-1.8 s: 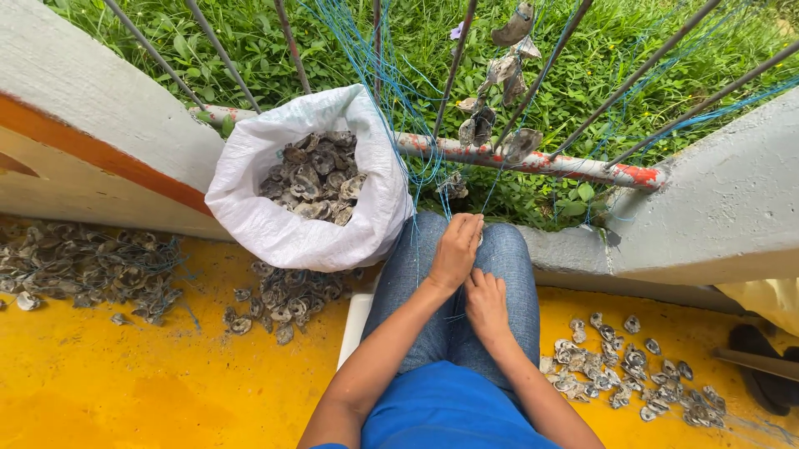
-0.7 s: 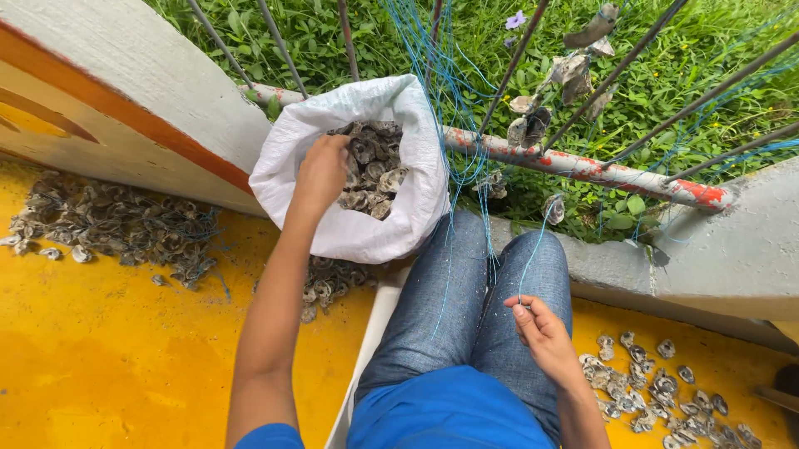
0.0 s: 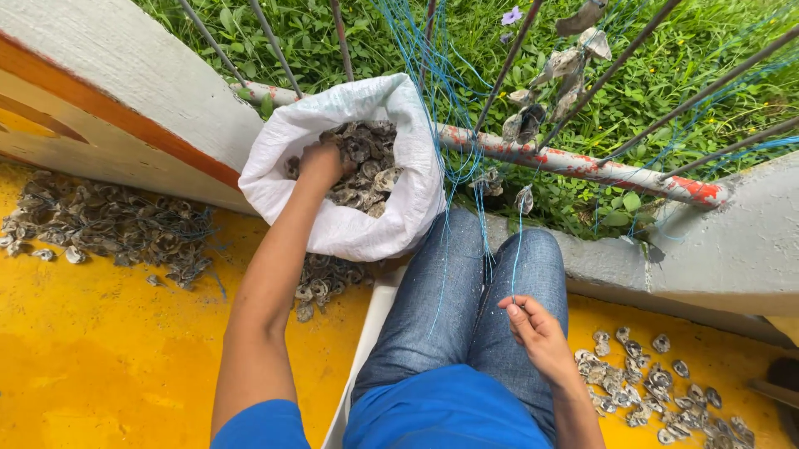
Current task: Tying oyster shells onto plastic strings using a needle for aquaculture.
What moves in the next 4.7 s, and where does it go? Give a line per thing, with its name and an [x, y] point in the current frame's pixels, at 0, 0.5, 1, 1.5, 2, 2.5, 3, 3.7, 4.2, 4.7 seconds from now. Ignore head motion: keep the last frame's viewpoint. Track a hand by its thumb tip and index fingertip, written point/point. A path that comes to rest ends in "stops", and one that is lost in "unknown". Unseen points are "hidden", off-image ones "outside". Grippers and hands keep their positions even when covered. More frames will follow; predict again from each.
blue plastic string with tied oyster shells: [518, 243] [526, 241] [533, 236] [546, 232] [547, 230] [541, 229] [550, 227] [546, 240] [553, 241] [537, 231]
large pale oyster shell with dark spot: hidden hidden hidden hidden hidden hidden [402, 181] [506, 248] [508, 260] [508, 276]
small gray oyster shell: hidden [330, 161] [349, 179] [329, 147] hidden hidden hidden hidden hidden hidden
left hand: [347, 168]/[330, 149] [333, 180]/[321, 145] [347, 195]/[351, 159] [347, 168]/[338, 141] [323, 156]/[321, 140] [342, 167]/[344, 156] [385, 186]/[393, 160] [492, 249]/[477, 215] [488, 251]/[503, 238] [498, 269]/[504, 266]
right hand: [511, 312]/[500, 310] [520, 306]/[506, 304] [537, 301]/[530, 294] [535, 280]/[535, 272] [529, 281]/[529, 273] [525, 282]/[524, 274] [544, 260]/[543, 256] [532, 259]/[541, 257] [526, 261]/[534, 256] [526, 279]/[526, 272]

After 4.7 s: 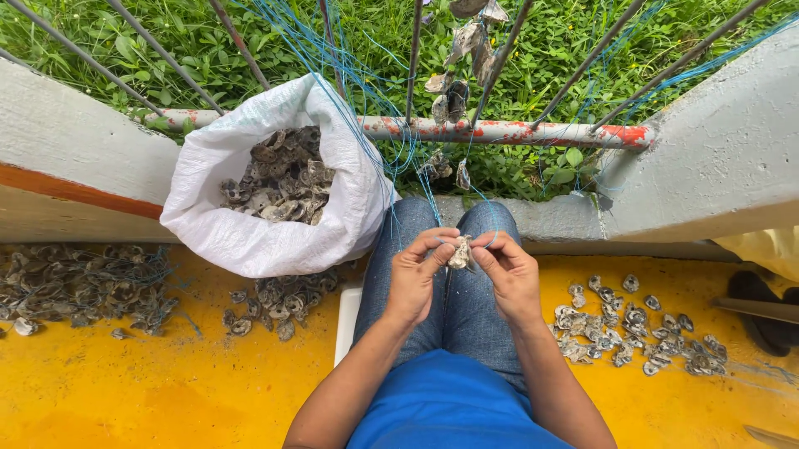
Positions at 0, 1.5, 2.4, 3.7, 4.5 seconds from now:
blue plastic string with tied oyster shells: [479, 203] [442, 227] [455, 231] [439, 221] [442, 217]
large pale oyster shell with dark spot: [459, 253] [461, 279] [459, 286] [465, 272] [467, 270]
left hand: [448, 248]/[454, 244] [464, 268]/[461, 264] [463, 271]/[466, 270] [456, 244]/[454, 252] [456, 247]/[458, 254]
right hand: [478, 253]/[477, 246] [473, 262]/[469, 257] [476, 274]/[475, 266] [490, 269]/[494, 266] [487, 265]/[487, 262]

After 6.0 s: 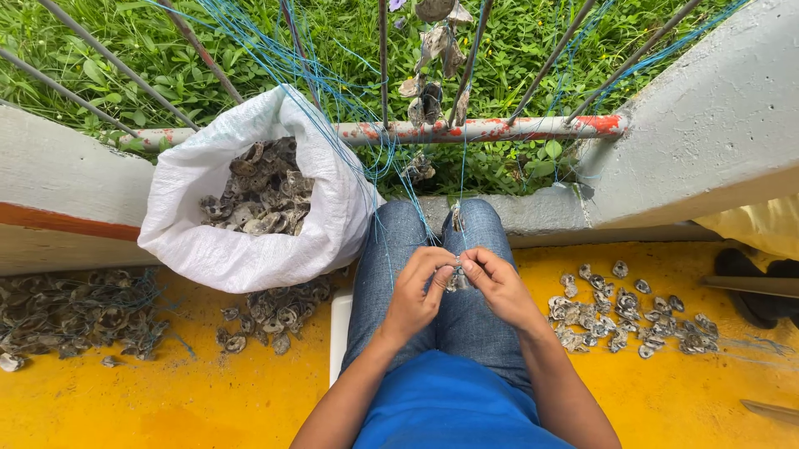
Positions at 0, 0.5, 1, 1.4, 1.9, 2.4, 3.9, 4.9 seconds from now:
blue plastic string with tied oyster shells: [459, 224] [483, 222] [480, 225] [486, 228] [488, 234] [493, 173] [463, 13] [523, 27]
large pale oyster shell with dark spot: [457, 277] [460, 280] [475, 294] [443, 286] [432, 284] hidden hidden hidden
left hand: [450, 268]/[451, 261] [452, 268]/[448, 267] [452, 266]/[453, 246] [459, 286]/[461, 278] [448, 285]/[451, 276] [411, 246]/[419, 231] [479, 69]/[479, 44] outside
right hand: [464, 264]/[458, 266] [473, 268]/[475, 262] [482, 261]/[487, 260] [469, 278]/[482, 273] [473, 277]/[489, 277] [490, 169]/[495, 164] outside [524, 4]/[522, 3]

